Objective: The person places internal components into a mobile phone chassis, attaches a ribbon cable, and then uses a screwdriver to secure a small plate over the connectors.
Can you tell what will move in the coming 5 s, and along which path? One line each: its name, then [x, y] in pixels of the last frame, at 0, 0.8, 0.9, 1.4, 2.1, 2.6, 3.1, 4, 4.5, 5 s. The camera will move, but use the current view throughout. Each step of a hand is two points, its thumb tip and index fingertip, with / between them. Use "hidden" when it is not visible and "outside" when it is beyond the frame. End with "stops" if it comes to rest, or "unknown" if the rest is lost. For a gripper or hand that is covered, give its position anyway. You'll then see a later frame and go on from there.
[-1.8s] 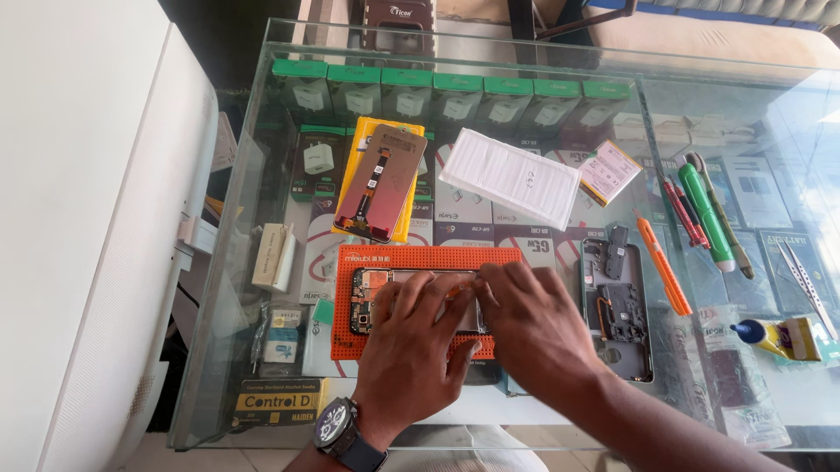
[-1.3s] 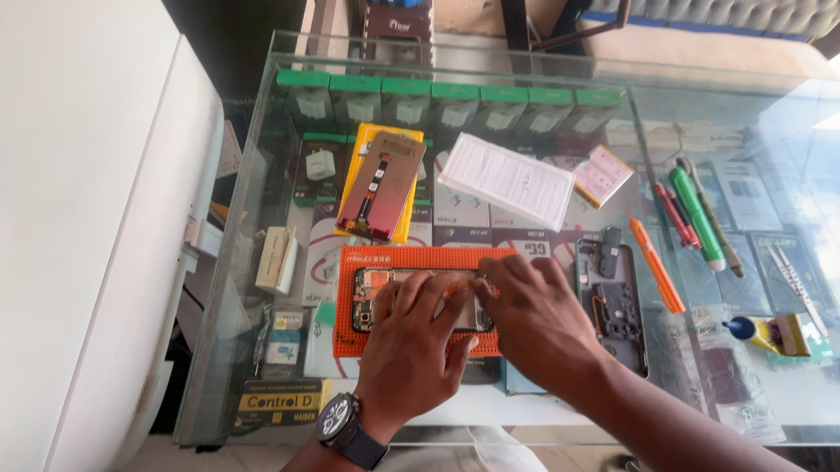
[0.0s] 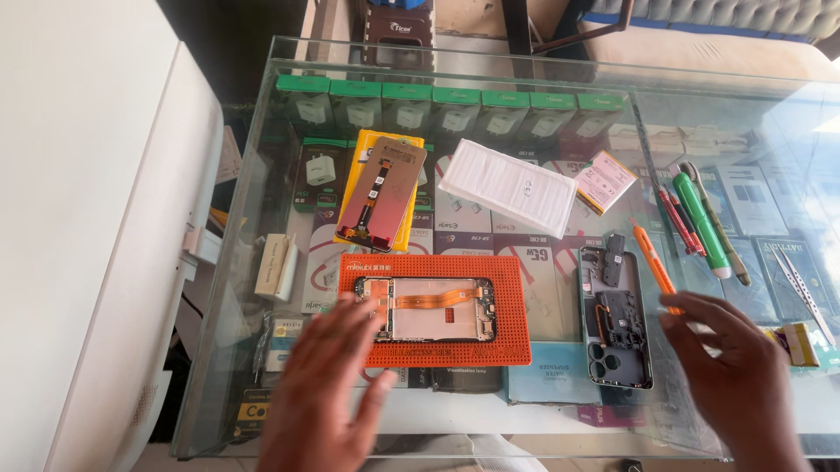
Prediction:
open phone chassis with orange ribbon cable: [425, 309] [425, 309] [425, 309] [425, 309] [425, 309] [428, 314] [431, 318] [443, 320] [445, 313] [445, 313]
left hand: [385, 373]/[372, 313] [355, 372]/[349, 321] [355, 373]/[349, 325] [345, 378]/[338, 330] [378, 355]/[375, 308] [409, 356]/[413, 276] [414, 355]/[414, 277] [409, 369]/[401, 311] [419, 401]/[426, 358] [427, 403]/[430, 366]
right hand: [668, 317]/[665, 297] [646, 311]/[652, 293] [650, 298]/[655, 283] [574, 348]/[569, 329] [511, 400]/[506, 376] [508, 399]/[501, 382] [507, 396]/[503, 379] [497, 366]/[484, 318] [503, 380]/[468, 357] [506, 381]/[473, 363]

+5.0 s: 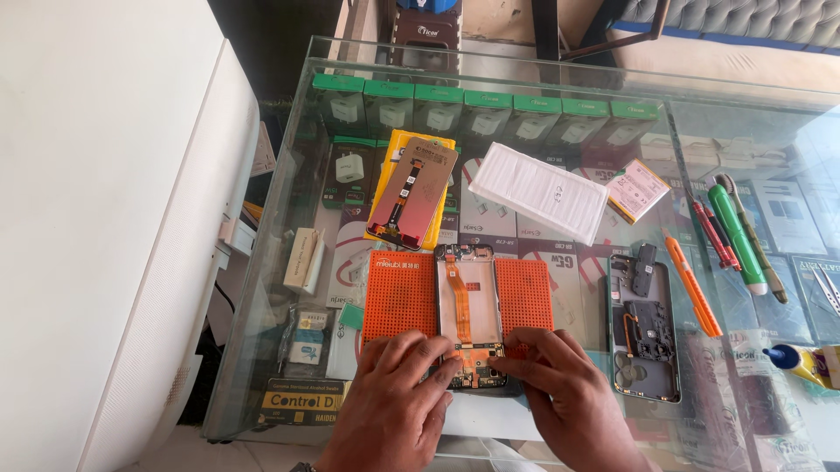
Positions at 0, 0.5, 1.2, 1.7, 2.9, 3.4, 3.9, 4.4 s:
open phone chassis with orange ribbon cable: [470, 315] [469, 328] stops
small black cover plate: [643, 269] [643, 269] [643, 269] [640, 267] [586, 355] [537, 408] [509, 419] [492, 407]
left hand: [449, 403]/[452, 367] [458, 402]/[451, 352] [437, 389]/[439, 347] [428, 395]/[430, 346] [452, 396]/[461, 350] [507, 415]/[503, 409] [481, 415]/[468, 414] [476, 404]/[470, 382]
right hand: [528, 387]/[496, 366] [525, 390]/[513, 371] [670, 316]/[668, 302] [637, 278]/[653, 279] [602, 353]/[613, 352] [555, 400]/[577, 406] [549, 400]/[573, 408] [513, 422]/[525, 409]

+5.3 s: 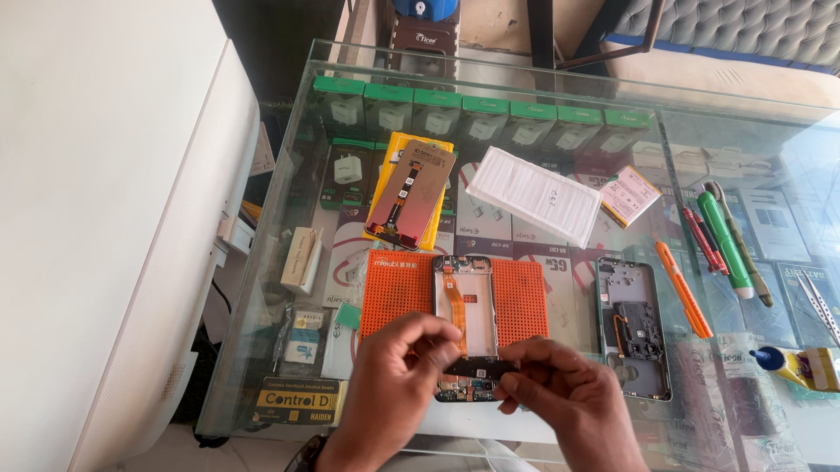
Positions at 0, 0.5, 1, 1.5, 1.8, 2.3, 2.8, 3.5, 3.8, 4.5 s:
small black cover plate: [480, 368] [473, 367] [472, 369] [468, 370] [469, 371] [469, 371] [468, 369] [462, 268] stops
left hand: [455, 348]/[457, 341] [454, 361]/[454, 361] [448, 363]/[438, 373] [442, 361]/[437, 371] [445, 363]/[439, 375] [444, 365]/[439, 377] [443, 363]/[438, 373] [417, 280]/[432, 258] stops
right hand: [514, 377]/[507, 354] [510, 377]/[508, 360] [501, 388]/[500, 364] [495, 390]/[495, 357] [496, 389]/[494, 358] [495, 390]/[494, 362] [496, 389]/[493, 367] [494, 279]/[487, 264] [493, 280]/[485, 267] [500, 274]/[494, 261]

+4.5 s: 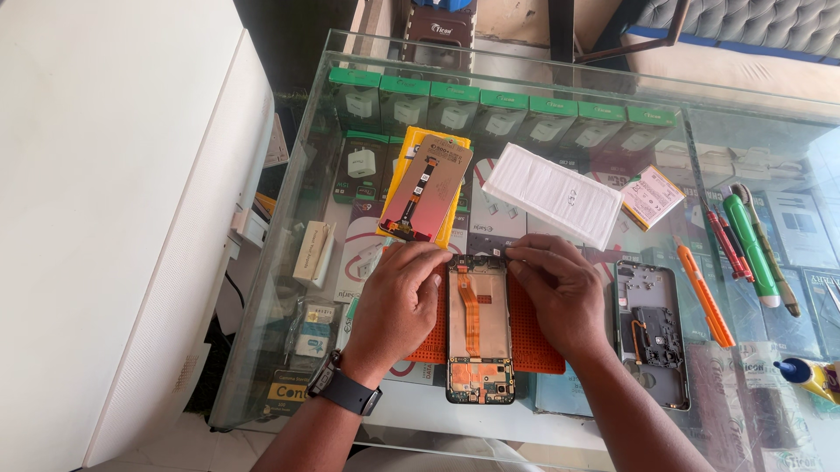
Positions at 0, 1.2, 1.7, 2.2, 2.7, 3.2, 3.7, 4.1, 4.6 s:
left hand: [434, 274]/[447, 253] [435, 279]/[448, 257] [423, 278]/[446, 250] [424, 283]/[449, 256] [442, 288]/[455, 266] [446, 298]/[458, 264] [443, 295]/[455, 262] [448, 299]/[461, 261] [443, 304]/[462, 262]
right hand: [516, 268]/[511, 254] [507, 280]/[499, 265] [503, 280]/[496, 266] [503, 279]/[494, 265] [504, 278]/[494, 268] [502, 289]/[491, 267] [501, 295]/[494, 263] [490, 305]/[491, 261] [519, 261]/[507, 244]

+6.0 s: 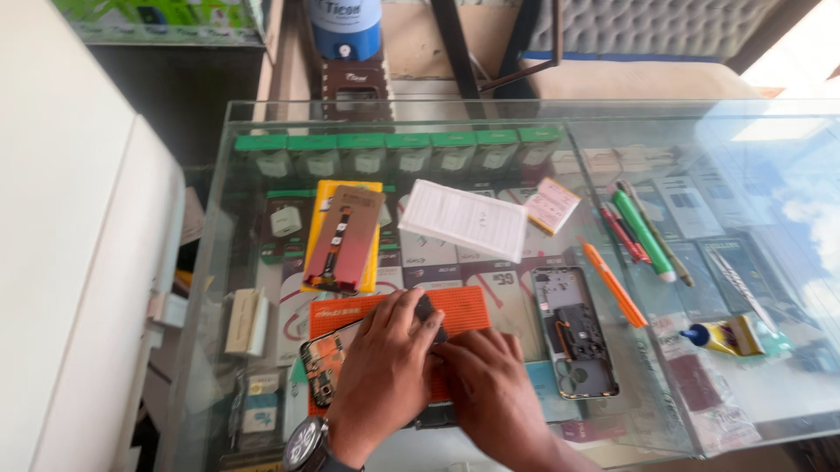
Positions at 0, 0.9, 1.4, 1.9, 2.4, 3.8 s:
small black cover plate: [429, 315] [434, 329] stops
small red screwdriver: [618, 232] [618, 232] [618, 232] [617, 238] hidden [630, 283]
left hand: [424, 353]/[435, 310] [423, 365]/[434, 345] [430, 372]/[437, 353] stops
right hand: [449, 373]/[434, 348] [457, 370]/[445, 349] [666, 295]/[662, 282] [640, 257]/[636, 242] unknown

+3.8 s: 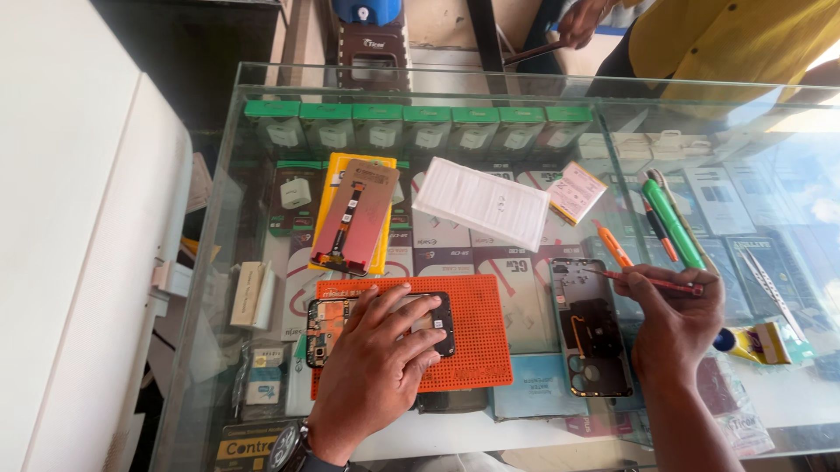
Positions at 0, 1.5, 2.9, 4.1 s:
small red screwdriver: [652, 282] [509, 309] hidden [570, 274]
right hand: [635, 275]/[677, 275] [501, 303]/[534, 303] [450, 286]/[474, 266] [564, 270]/[584, 261]

